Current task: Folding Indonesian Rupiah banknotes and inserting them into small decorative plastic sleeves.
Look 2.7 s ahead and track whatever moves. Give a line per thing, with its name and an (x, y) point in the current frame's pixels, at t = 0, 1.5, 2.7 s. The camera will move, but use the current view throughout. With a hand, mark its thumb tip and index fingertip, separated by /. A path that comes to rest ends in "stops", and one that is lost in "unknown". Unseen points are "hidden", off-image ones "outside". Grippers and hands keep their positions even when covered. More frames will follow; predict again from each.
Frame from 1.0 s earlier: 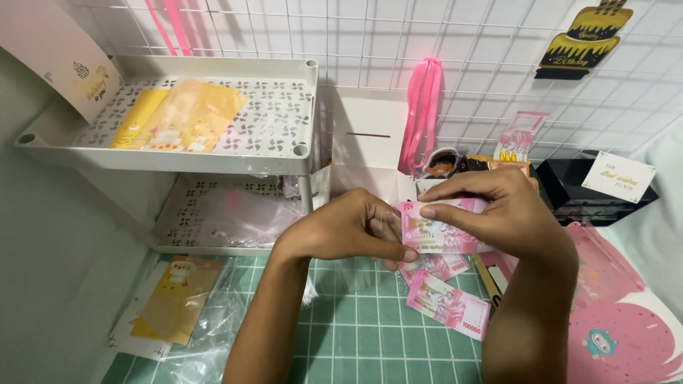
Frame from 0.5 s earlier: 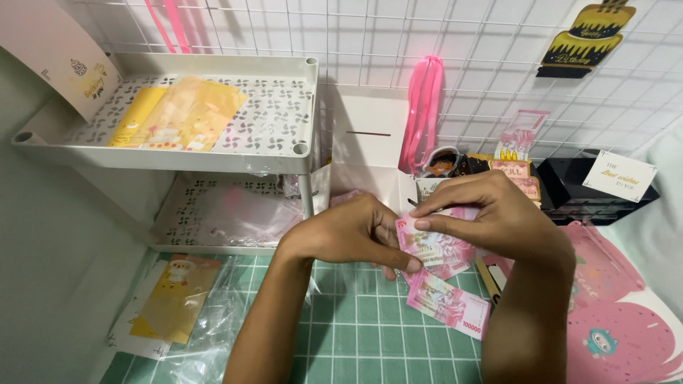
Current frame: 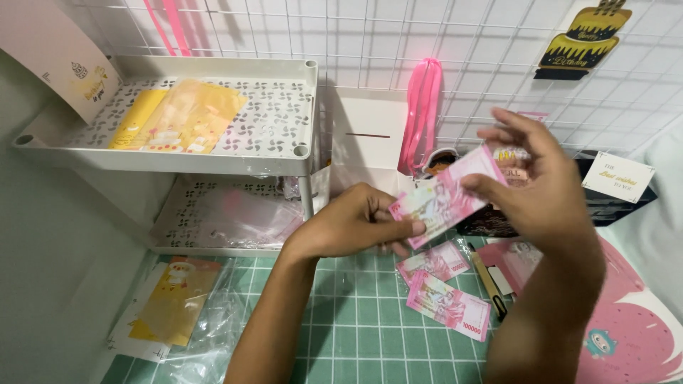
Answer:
pink 100,000 rupiah banknote: (448, 196) (432, 182) (424, 192)
left hand: (421, 234)/(418, 244) (424, 232)/(437, 219) (413, 244)/(430, 213)
right hand: (461, 186)/(486, 119) (458, 159)/(462, 132) (444, 167)/(456, 140)

